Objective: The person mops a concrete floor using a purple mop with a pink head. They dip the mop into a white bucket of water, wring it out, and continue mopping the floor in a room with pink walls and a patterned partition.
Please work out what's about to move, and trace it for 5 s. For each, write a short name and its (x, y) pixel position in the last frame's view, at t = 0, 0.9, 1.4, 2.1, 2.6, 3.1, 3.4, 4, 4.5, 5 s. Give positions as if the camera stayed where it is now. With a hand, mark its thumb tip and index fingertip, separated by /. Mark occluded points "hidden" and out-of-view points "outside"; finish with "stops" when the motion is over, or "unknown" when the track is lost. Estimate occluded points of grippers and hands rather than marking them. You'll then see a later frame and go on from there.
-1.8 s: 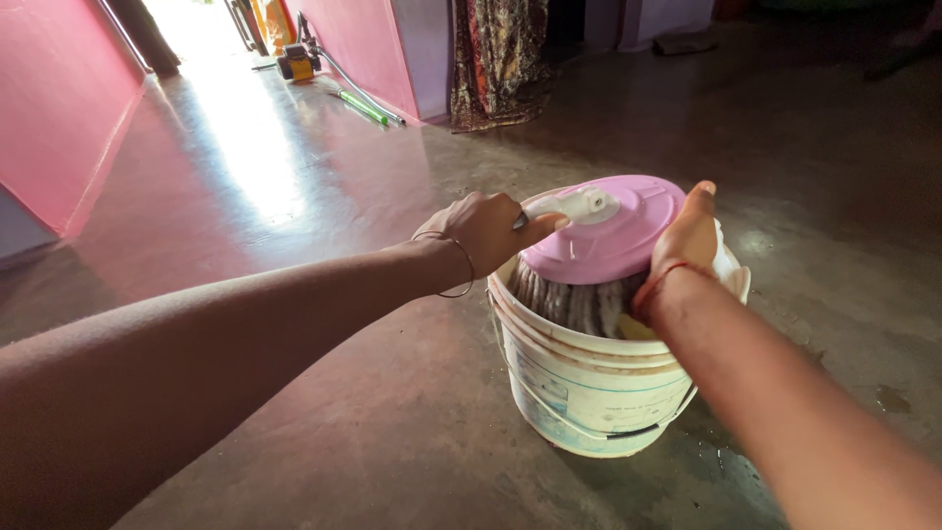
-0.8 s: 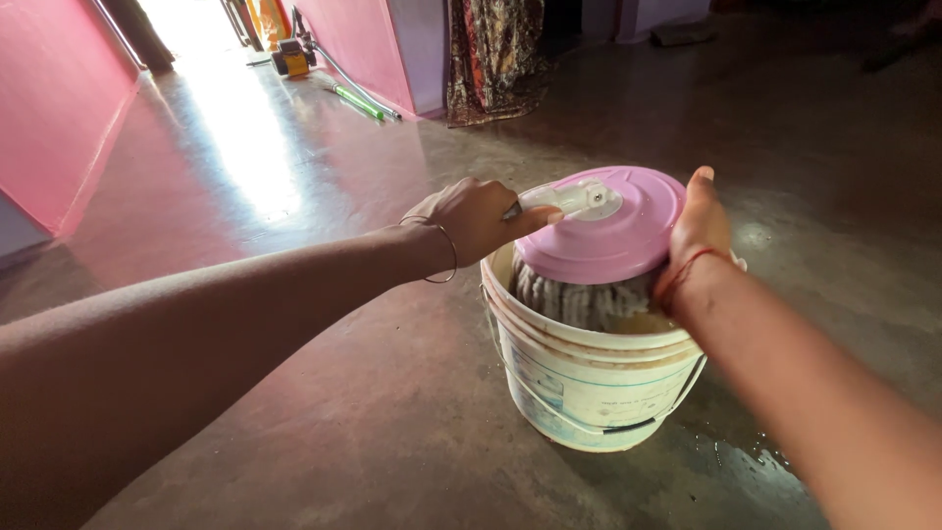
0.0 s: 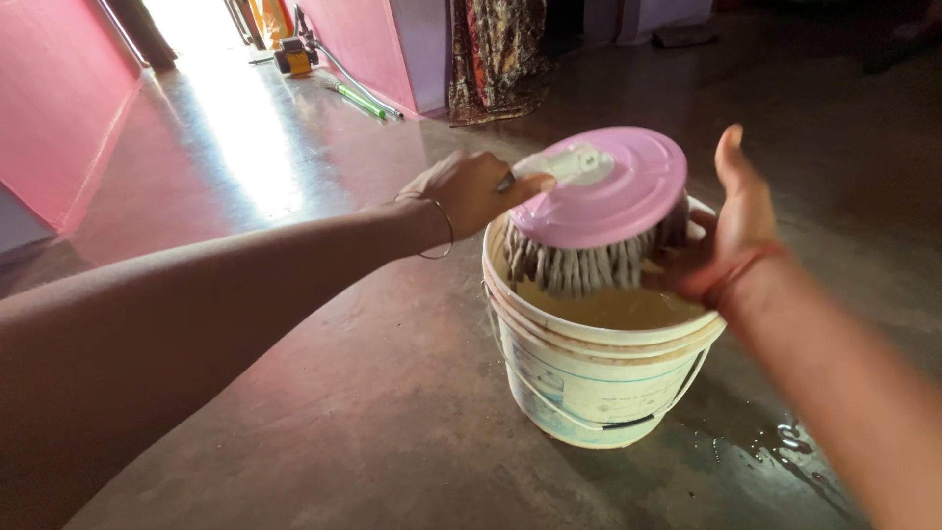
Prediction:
purple mop with pink head: (596, 203) (586, 209) (593, 218) (588, 192) (587, 224) (588, 212) (583, 204) (577, 222) (579, 212) (594, 212)
left hand: (547, 187)/(500, 207) (544, 185)/(493, 208) (540, 194)/(486, 216) (542, 171)/(485, 200) (538, 200)/(485, 221) (539, 192)/(480, 218) (538, 185)/(478, 209) (527, 201)/(465, 225) (529, 192)/(467, 215) (547, 192)/(481, 217)
right hand: (736, 132)/(658, 205) (622, 238)/(595, 241) (701, 157)/(616, 170) (630, 217)/(604, 224) (674, 152)/(614, 176) (663, 190)/(629, 181) (645, 214)/(623, 215) (668, 139)/(610, 168) (673, 180)/(627, 176) (678, 190)/(626, 174)

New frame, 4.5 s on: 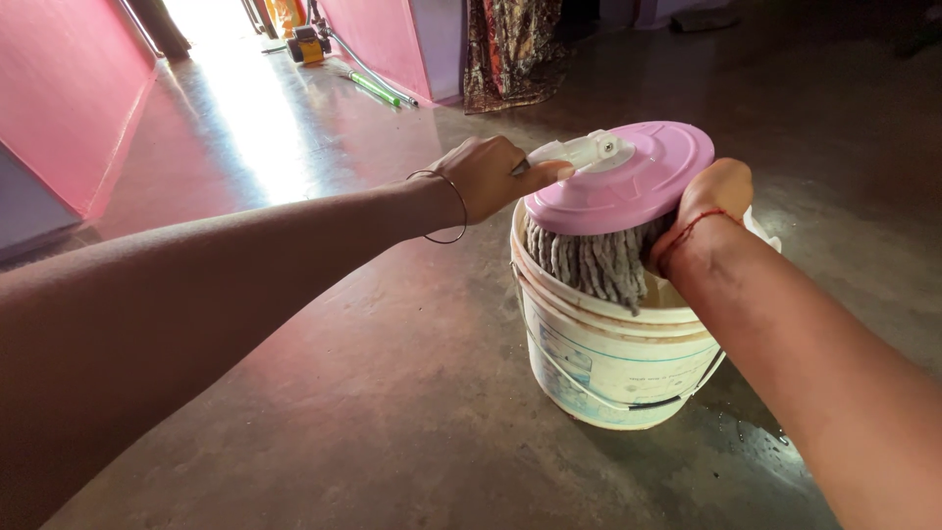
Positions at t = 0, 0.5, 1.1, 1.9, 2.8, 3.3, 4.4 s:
purple mop with pink head: (615, 196) (631, 195) outside outside outside outside outside
left hand: (566, 174)/(499, 198) (584, 173)/(513, 200) outside/(811, 243) outside outside outside outside
right hand: (715, 162)/(665, 159) (721, 172)/(665, 156) outside outside outside outside outside

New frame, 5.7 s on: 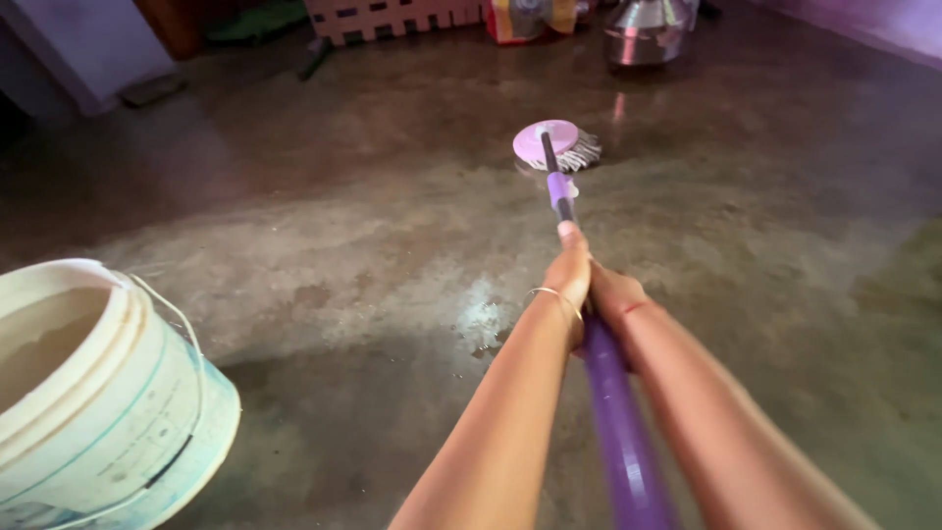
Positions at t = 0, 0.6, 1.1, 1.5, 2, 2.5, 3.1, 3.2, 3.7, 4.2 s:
purple mop with pink head: (567, 218) (630, 223) (598, 240) (656, 221) (601, 248) (535, 237) (604, 213) (647, 206) (788, 212) (678, 205)
left hand: (572, 225)/(595, 271) (577, 239)/(599, 275) (591, 259)/(608, 290) (599, 265)/(620, 295) (581, 263)/(583, 303) (525, 258)/(536, 289) (575, 207)/(590, 243) (588, 202)/(605, 237) (625, 203)/(639, 227) (591, 226)/(606, 245)
right hand: (582, 248)/(573, 292) (622, 233)/(621, 263) (591, 273)/(592, 263) (647, 235)/(642, 233) (589, 285)/(610, 261) (537, 290)/(537, 277) (596, 242)/(601, 263) (628, 222)/(636, 243) (765, 216)/(760, 232) (627, 246)/(663, 215)

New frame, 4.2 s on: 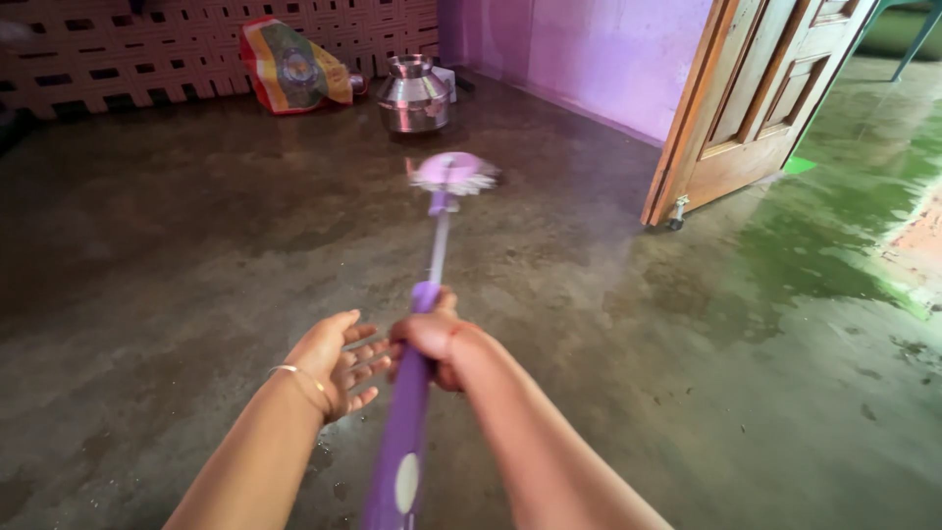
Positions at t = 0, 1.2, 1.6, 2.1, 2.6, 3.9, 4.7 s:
purple mop with pink head: (433, 280) (378, 291) (428, 281) (347, 313) (238, 352) (454, 295) (328, 308)
left hand: (356, 315)/(379, 330) (342, 308)/(377, 343) (356, 322)/(390, 348) (313, 355)/(344, 382) (262, 360)/(299, 384) (465, 315)/(470, 348) (337, 326)/(357, 357)
right hand: (392, 333)/(425, 290) (378, 331)/(396, 344) (397, 340)/(417, 322) (312, 388)/(347, 352) (263, 445)/(264, 430) (423, 366)/(434, 358) (300, 379)/(311, 379)

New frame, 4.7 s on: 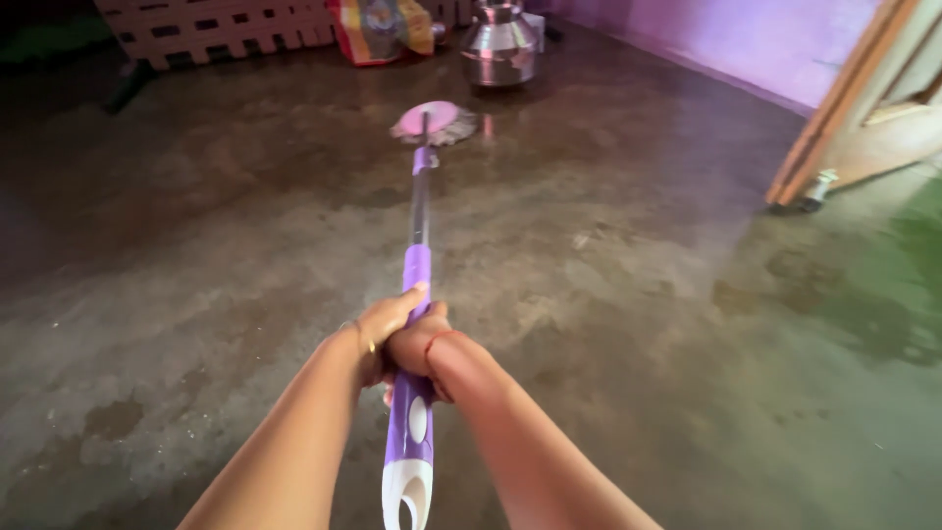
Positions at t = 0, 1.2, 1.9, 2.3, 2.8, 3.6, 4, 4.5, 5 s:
purple mop with pink head: (418, 265) (500, 310) (769, 380) (786, 449) (632, 446) (241, 482) (216, 522) (483, 470) (446, 478)
left hand: (425, 284)/(442, 318) (629, 380)/(619, 412) (793, 431)/(759, 449) (767, 489)/(711, 474) (612, 508)/(556, 503) (324, 473)/(331, 501) outside (538, 515)/outside (474, 489)/(462, 497)
right hand: (389, 336)/(398, 336) (664, 464)/(692, 502) outside outside outside outside outside outside outside

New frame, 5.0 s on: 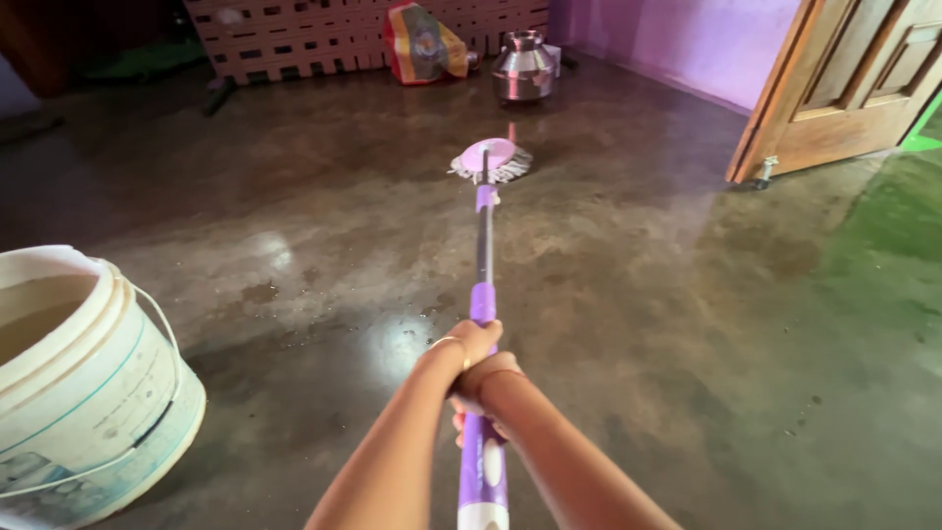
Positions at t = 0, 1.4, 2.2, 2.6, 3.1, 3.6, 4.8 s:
purple mop with pink head: (483, 299) (428, 302) (495, 237) (561, 212) (550, 232) (592, 180) (362, 220)
left hand: (497, 324)/(488, 343) (474, 329)/(458, 347) (520, 249)/(517, 288) (496, 264)/(497, 304) (432, 266)/(443, 303) (425, 278)/(430, 299) (382, 268)/(415, 297)
right hand: (453, 394)/(461, 402) (462, 395)/(478, 405) (521, 324)/(562, 282) (540, 263)/(549, 268) (439, 301)/(514, 285) (521, 250)/(530, 247) (398, 312)/(404, 265)

